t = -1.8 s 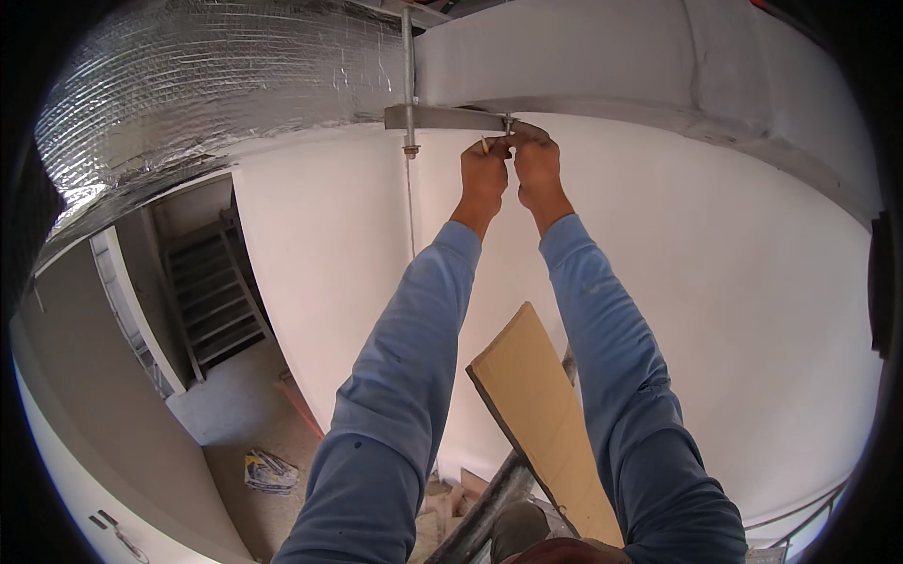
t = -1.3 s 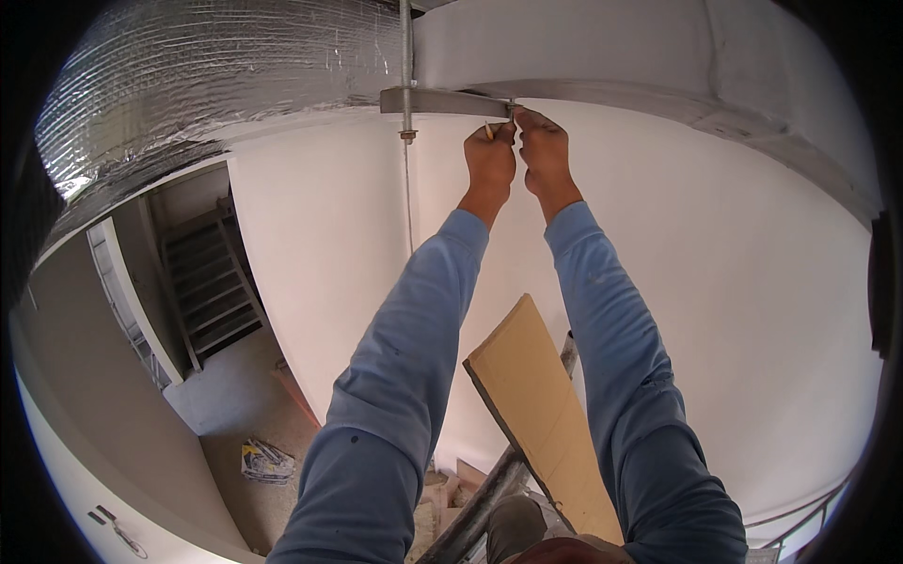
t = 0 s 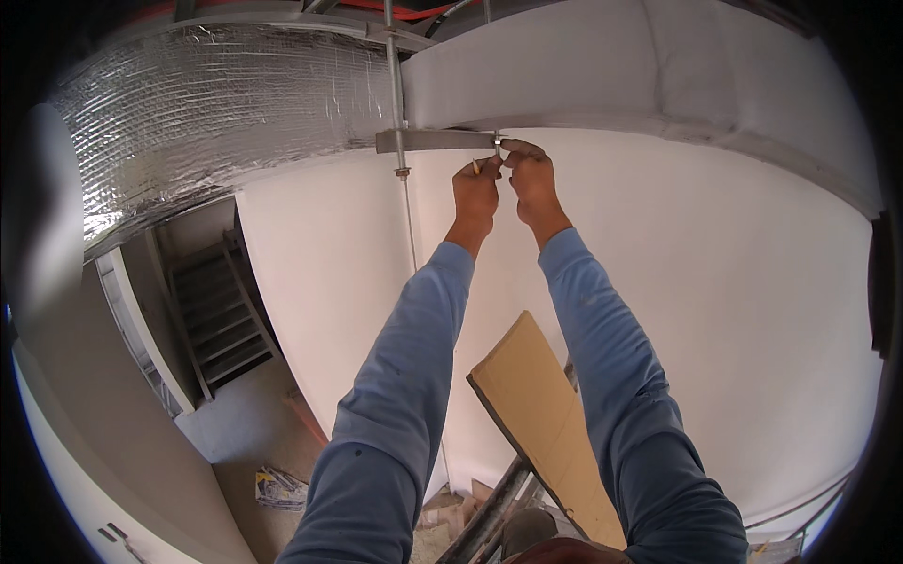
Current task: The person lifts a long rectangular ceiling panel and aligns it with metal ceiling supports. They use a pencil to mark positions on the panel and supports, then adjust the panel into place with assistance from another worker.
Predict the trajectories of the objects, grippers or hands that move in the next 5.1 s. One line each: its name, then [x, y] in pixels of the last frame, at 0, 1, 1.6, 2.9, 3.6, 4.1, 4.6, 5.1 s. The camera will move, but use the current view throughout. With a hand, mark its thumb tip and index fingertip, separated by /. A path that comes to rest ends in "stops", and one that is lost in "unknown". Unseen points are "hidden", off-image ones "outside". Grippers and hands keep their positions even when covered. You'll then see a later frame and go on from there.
short yellow pencil: [476, 166] [474, 167] [476, 167] [471, 166] [468, 170] [468, 170] [429, 189] [368, 165]
left hand: [496, 156]/[500, 165] [497, 159]/[501, 166] [497, 156]/[501, 166] [495, 162]/[498, 165] [494, 164]/[497, 164] [494, 164]/[497, 164] [444, 171]/[454, 171] [404, 135]/[392, 153]
right hand: [517, 157]/[505, 147] [517, 159]/[506, 143] [515, 165]/[504, 152] [518, 167]/[501, 155] [516, 171]/[501, 159] [518, 171]/[504, 156] [460, 173]/[440, 164] [473, 162]/[474, 138]

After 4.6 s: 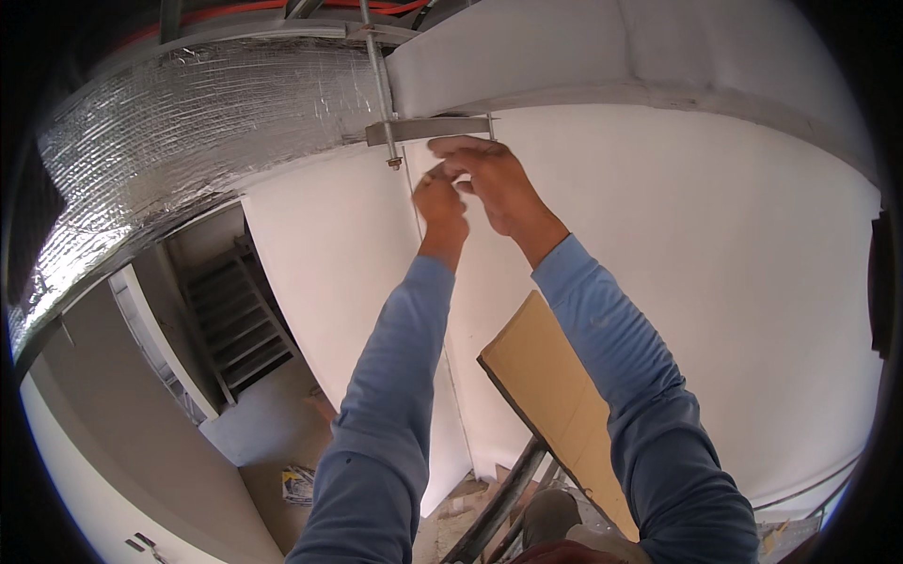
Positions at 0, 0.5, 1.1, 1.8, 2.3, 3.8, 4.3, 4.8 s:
metal angle support bracket: [430, 128] [429, 126] [433, 128] [431, 129] [435, 133] [447, 155] stops
short yellow pencil: [427, 178] [363, 160] [363, 129] [360, 134] [377, 142] [515, 484] hidden hidden
left hand: [441, 159]/[452, 157] [394, 128]/[385, 146] [389, 113]/[376, 129] [386, 115]/[378, 135] [402, 129]/[393, 147] [537, 484]/[529, 472] [394, 106]/[367, 70] [384, 28]/[380, 26]
right hand: [453, 159]/[433, 152] [467, 147]/[466, 123] [501, 114]/[488, 119] [495, 117]/[481, 123] [490, 113]/[476, 121] [578, 442]/[567, 433] [514, 537]/[509, 525] [501, 550]/[496, 543]

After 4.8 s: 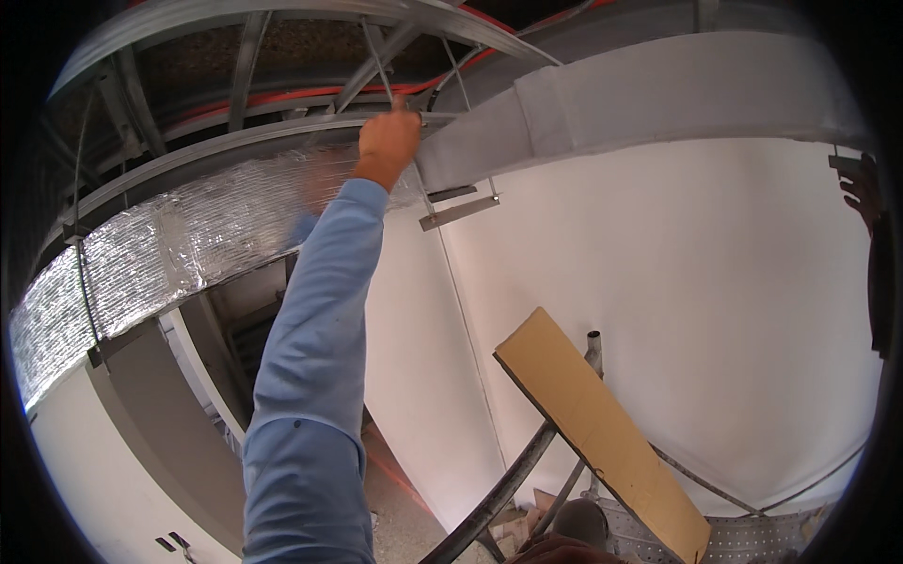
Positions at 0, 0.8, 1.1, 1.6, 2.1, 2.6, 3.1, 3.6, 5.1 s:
left hand: [408, 128]/[405, 125] [560, 505]/[558, 500] [563, 505]/[565, 492] [562, 508]/[563, 492] [561, 506]/[560, 493] [560, 503]/[560, 489] [556, 505]/[553, 490] [555, 504]/[552, 491] [560, 503]/[561, 488]
right hand: [530, 547]/[526, 541] [561, 542]/[560, 531] [572, 545]/[575, 529] [567, 552]/[574, 534] [561, 557]/[566, 539] [563, 551]/[567, 536] [560, 548]/[566, 534] stops

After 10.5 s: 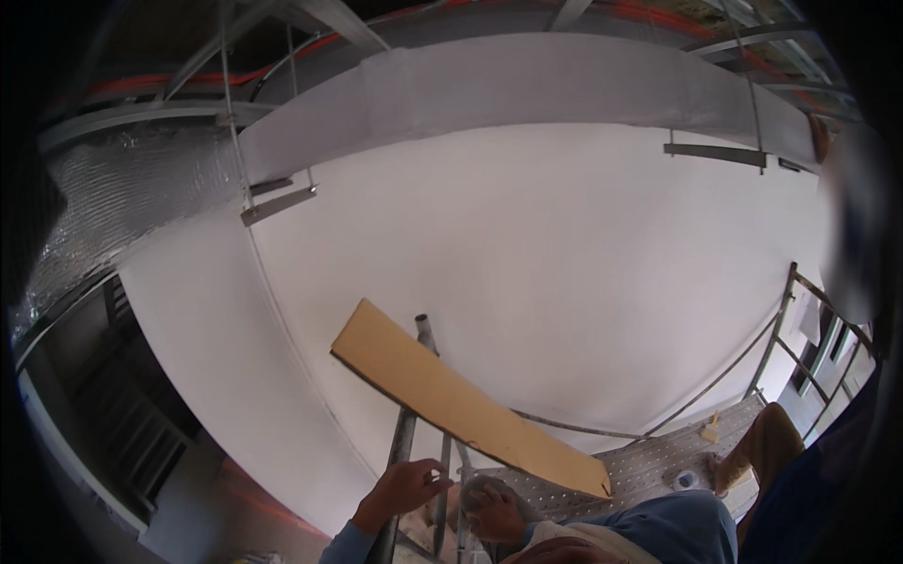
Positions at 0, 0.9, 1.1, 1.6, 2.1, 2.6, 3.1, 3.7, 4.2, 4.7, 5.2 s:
long tan rectangular panel: [459, 409] [459, 409] [459, 409] [459, 409] [459, 409] [459, 409] [459, 409] [465, 410] [484, 409] [448, 391] [468, 364]
left hand: [451, 484]/[441, 471] [452, 486]/[443, 472] [452, 485]/[442, 473] [449, 486]/[439, 473] [450, 486]/[439, 474] [451, 486]/[442, 475] [448, 482]/[440, 472] [360, 368]/[343, 374] [372, 346]/[368, 351] [284, 348]/[298, 351] [257, 398]/[266, 399]
right hand: [472, 526]/[470, 514] [479, 532]/[475, 517] [478, 531]/[473, 517] [476, 530]/[471, 518] [476, 530]/[473, 517] [470, 523]/[471, 514] [492, 497]/[491, 498] [580, 470]/[568, 480] [558, 464]/[552, 470] [591, 450]/[571, 458] [625, 402]/[599, 391]

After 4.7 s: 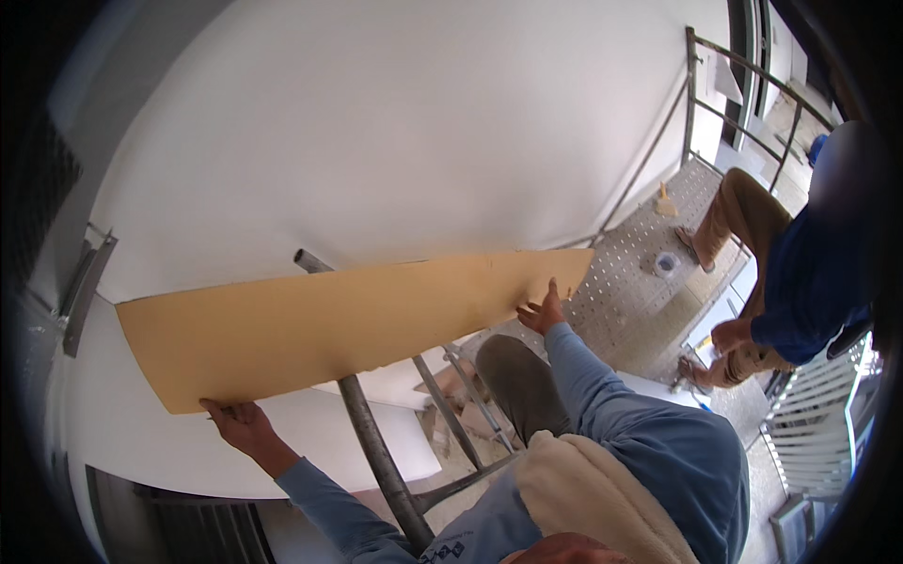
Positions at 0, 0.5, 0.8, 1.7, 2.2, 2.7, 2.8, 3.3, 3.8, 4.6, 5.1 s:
long tan rectangular panel: [364, 319] [357, 284] [356, 290] [301, 226] [278, 168] [197, 101] [198, 86] [240, 27] [207, 17] [96, 180] [76, 247]
left hand: [201, 401]/[212, 393] [228, 454]/[234, 449] [249, 460]/[254, 464] [254, 519]/[249, 514] [204, 461]/[210, 458] [135, 430]/[144, 428] [125, 410]/[130, 406] [111, 218]/[121, 207] [108, 198]/[110, 191] [97, 288]/[92, 294] [93, 276]/[102, 282]
right hand: [554, 279]/[539, 293] [564, 219]/[528, 217] [536, 155]/[502, 147] [308, 162]/[337, 104] [312, 67]/[381, 1] outside outside outside outside outside outside/[252, 19]

